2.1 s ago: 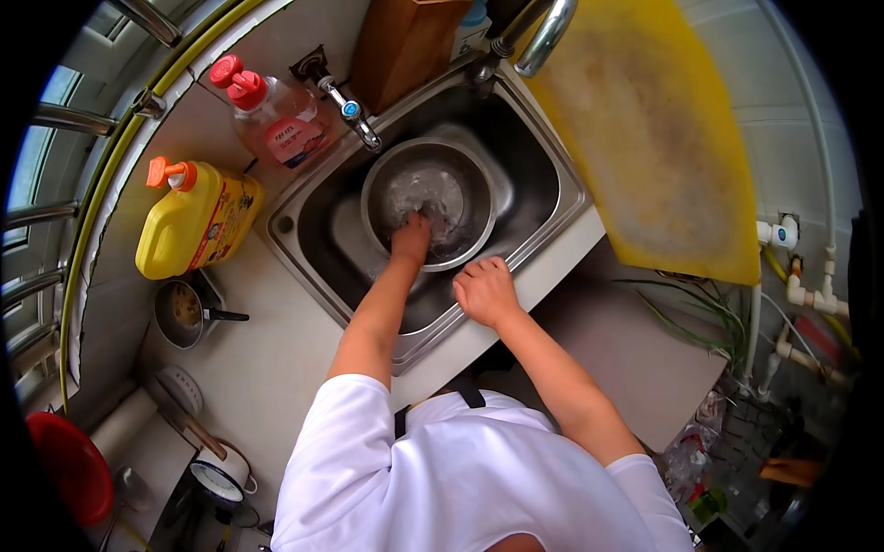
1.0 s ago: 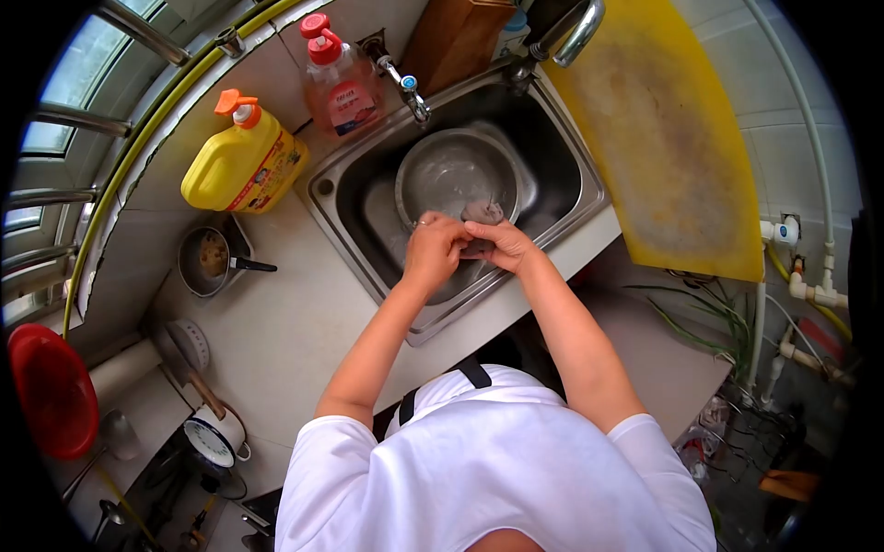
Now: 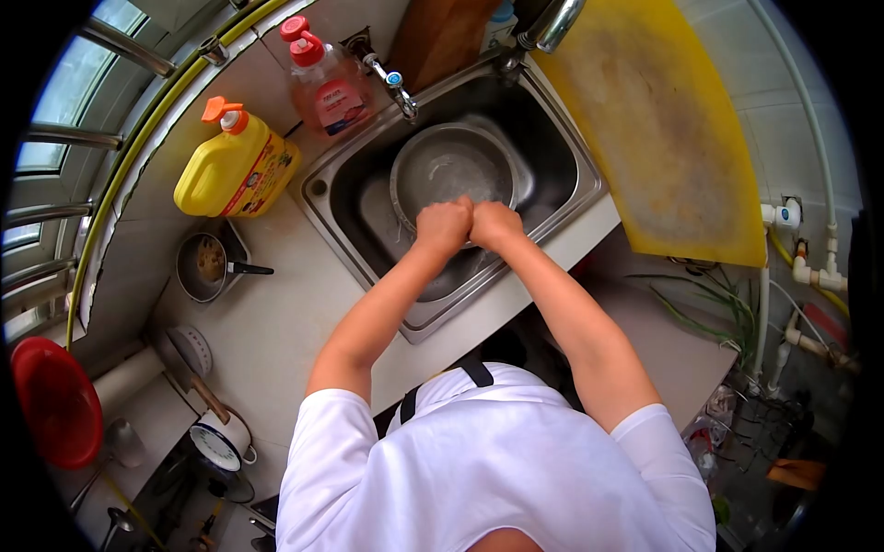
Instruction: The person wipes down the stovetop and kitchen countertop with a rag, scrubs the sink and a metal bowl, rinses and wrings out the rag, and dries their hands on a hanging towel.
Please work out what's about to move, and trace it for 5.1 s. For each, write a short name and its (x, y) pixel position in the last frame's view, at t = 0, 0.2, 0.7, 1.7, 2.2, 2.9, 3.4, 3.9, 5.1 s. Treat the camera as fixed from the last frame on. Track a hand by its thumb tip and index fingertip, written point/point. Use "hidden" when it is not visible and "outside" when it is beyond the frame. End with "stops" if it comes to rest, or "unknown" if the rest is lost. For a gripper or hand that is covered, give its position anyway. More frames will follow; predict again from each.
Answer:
gray-brown rag: (507, 234) (520, 232) (556, 226) (618, 256) (484, 266) (510, 250) (532, 349) (601, 231) (606, 183)
stainless steel bowl: (452, 181) (452, 181) (453, 185) (484, 189) (510, 182) (501, 225) (491, 200) (493, 209) (514, 204)
left hand: (463, 217)/(460, 213) (472, 232)/(462, 218) (454, 245)/(454, 240) (458, 192)/(463, 180) (459, 234)/(469, 213) (461, 283)/(470, 262) (410, 295)/(425, 274) (387, 358)/(410, 317) (425, 318)/(442, 304)
right hand: (471, 233)/(476, 224) (481, 233)/(479, 227) (554, 230)/(545, 221) (634, 256)/(637, 243) (490, 262)/(509, 215) (499, 259)/(554, 186) (512, 355)/(542, 337) (630, 208)/(610, 189) (626, 162)/(610, 150)

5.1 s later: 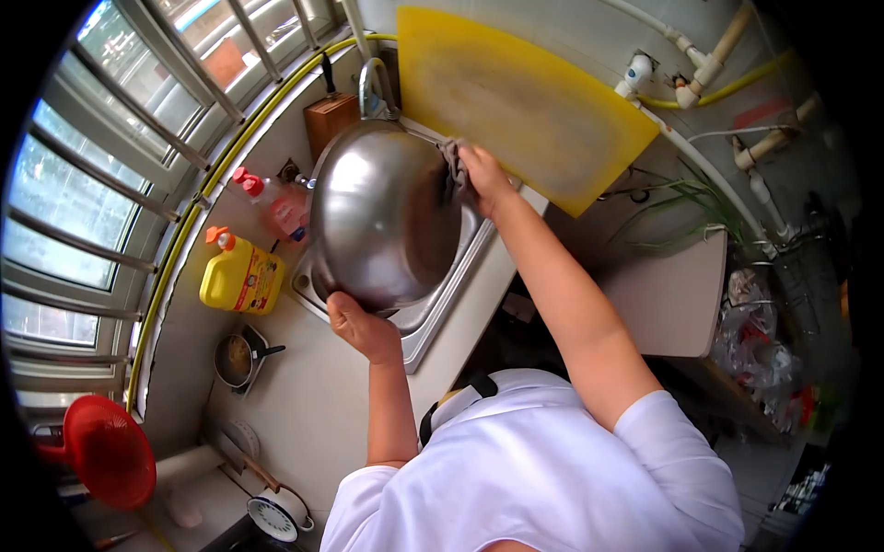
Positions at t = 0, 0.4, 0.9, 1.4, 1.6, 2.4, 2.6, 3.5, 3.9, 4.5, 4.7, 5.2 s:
gray-brown rag: (454, 168) (479, 309) (606, 386) (648, 433) (673, 432) (622, 394) (584, 364) (330, 283) stops
stainless steel bowl: (387, 215) (420, 226) (568, 358) (631, 418) (657, 410) hidden hidden hidden hidden hidden hidden hidden
round metal drain stopper: hidden (414, 232) (414, 232) (414, 232) (414, 232) (414, 232) (414, 232) (414, 232) (410, 232) (413, 207) stops
left hand: (334, 292)/(356, 291) (429, 288)/(410, 292) (554, 405)/(549, 389) (606, 422)/(628, 403) (578, 407)/(595, 386) (463, 399)/(464, 383) (454, 382)/(453, 367) (341, 295)/(326, 277) stops
right hand: (456, 146)/(443, 147) (475, 285)/(459, 276) (591, 396)/(612, 368) (640, 440)/(647, 427) (666, 436)/(674, 427) (614, 391)/(623, 378) (575, 363)/(582, 349) (437, 287)/(443, 285) (411, 250)/(408, 245) (409, 240)/(410, 238) (414, 250)/(414, 250) (415, 255)/(417, 257)

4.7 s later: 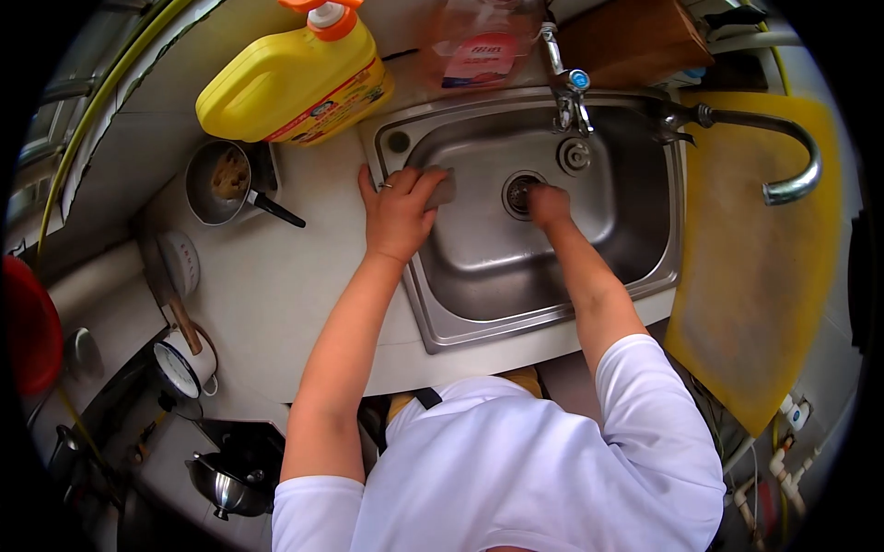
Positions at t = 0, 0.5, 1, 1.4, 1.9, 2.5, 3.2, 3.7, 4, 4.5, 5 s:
small pale food scrap: hidden hidden (531, 196) (622, 292) (588, 359) hidden hidden hidden hidden hidden hidden
small pale food scrap: hidden hidden hidden hidden hidden hidden hidden hidden hidden (575, 230) (604, 370)
right hand: (534, 197)/(533, 194) (527, 197)/(526, 198) (535, 201)/(535, 201) (626, 295)/(619, 292) (587, 360)/(590, 358) (611, 294)/(615, 288) (533, 199)/(531, 198) (528, 196)/(526, 197) (530, 198)/(529, 197) (579, 235)/(580, 230) (605, 375)/(605, 374)

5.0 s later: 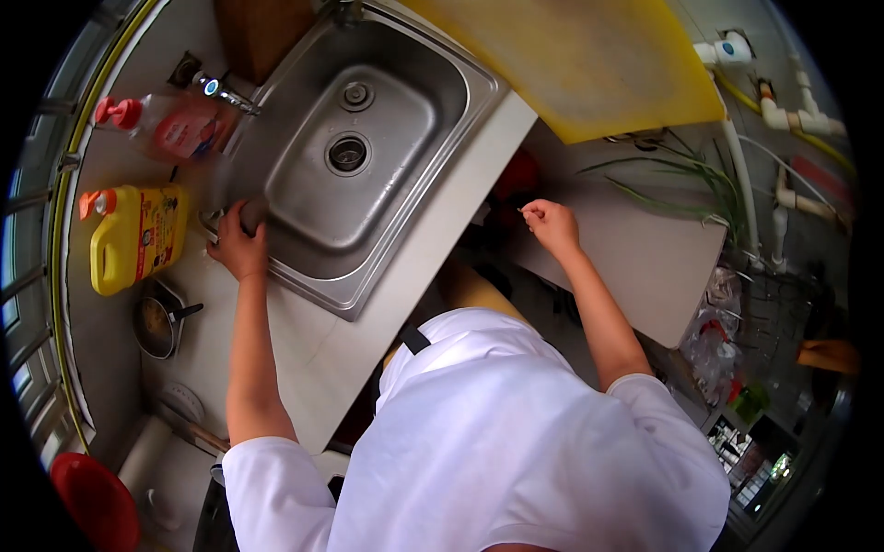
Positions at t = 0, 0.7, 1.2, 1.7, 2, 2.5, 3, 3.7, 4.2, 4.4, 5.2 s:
gray-brown rag: (253, 214) (251, 213) (248, 210) (248, 202) (286, 207) (324, 144) (364, 120) (334, 95) (436, 107) (438, 132) (320, 147)
left hand: (259, 222)/(242, 200) (258, 224)/(241, 203) (255, 223)/(236, 205) (251, 217)/(232, 200) (284, 205)/(273, 187) (326, 162)/(324, 153) (359, 137)/(361, 127) (333, 103)/(321, 95) (445, 107)/(430, 96) (443, 139)/(441, 128) (289, 235)/(287, 235)
right hand: (526, 213)/(526, 212) (409, 179)/(410, 173) (357, 183)/(351, 168) (411, 142)/(414, 137) (416, 124)/(426, 129) stops

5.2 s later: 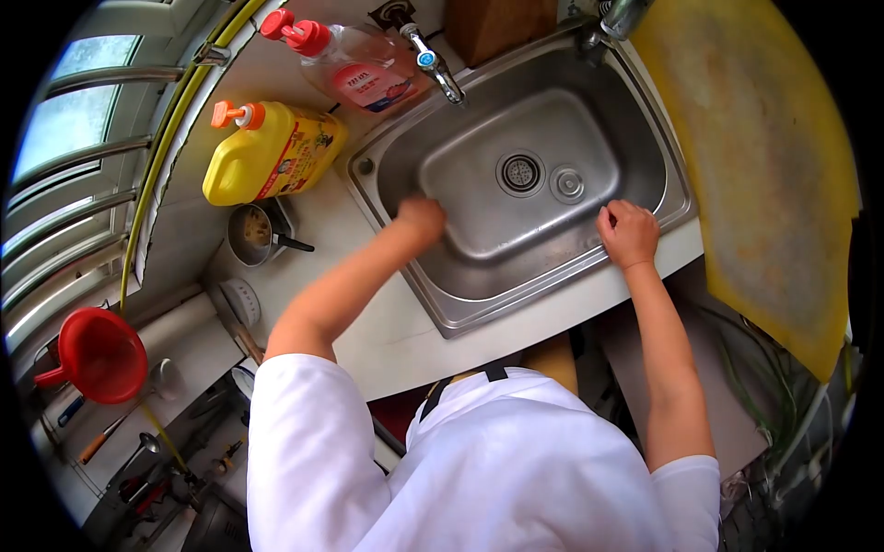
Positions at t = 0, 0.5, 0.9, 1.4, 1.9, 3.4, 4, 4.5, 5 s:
gray-brown rag: (504, 163) (398, 141) (403, 158) (452, 213) (567, 234) (483, 122) (516, 138) (516, 138) (466, 145)
left hand: (431, 226)/(428, 223) (402, 172)/(403, 158) (411, 190)/(406, 183) (453, 229)/(453, 224) (571, 224)/(565, 230) (506, 141)/(499, 121) (453, 122)/(431, 104) (466, 87)/(452, 73) (491, 163)/(481, 141)

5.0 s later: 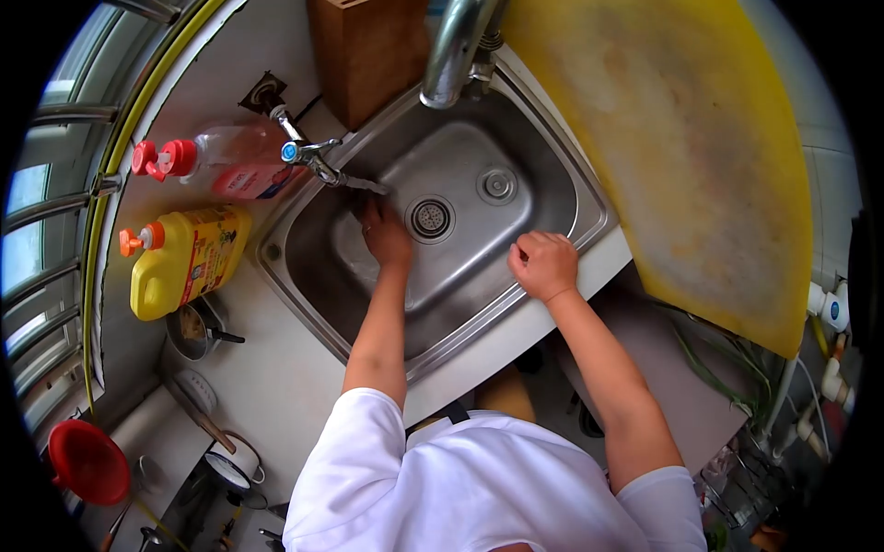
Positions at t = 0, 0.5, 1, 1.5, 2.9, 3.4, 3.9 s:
gray-brown rag: (367, 206) (470, 144) (532, 209) (503, 247) (470, 257) (497, 257) (388, 192)
left hand: (397, 216)/(384, 196) (493, 160)/(487, 143) (529, 216)/(528, 205) (508, 255)/(503, 247) (468, 270)/(473, 254) (500, 258)/(496, 258) (381, 210)/(366, 193)

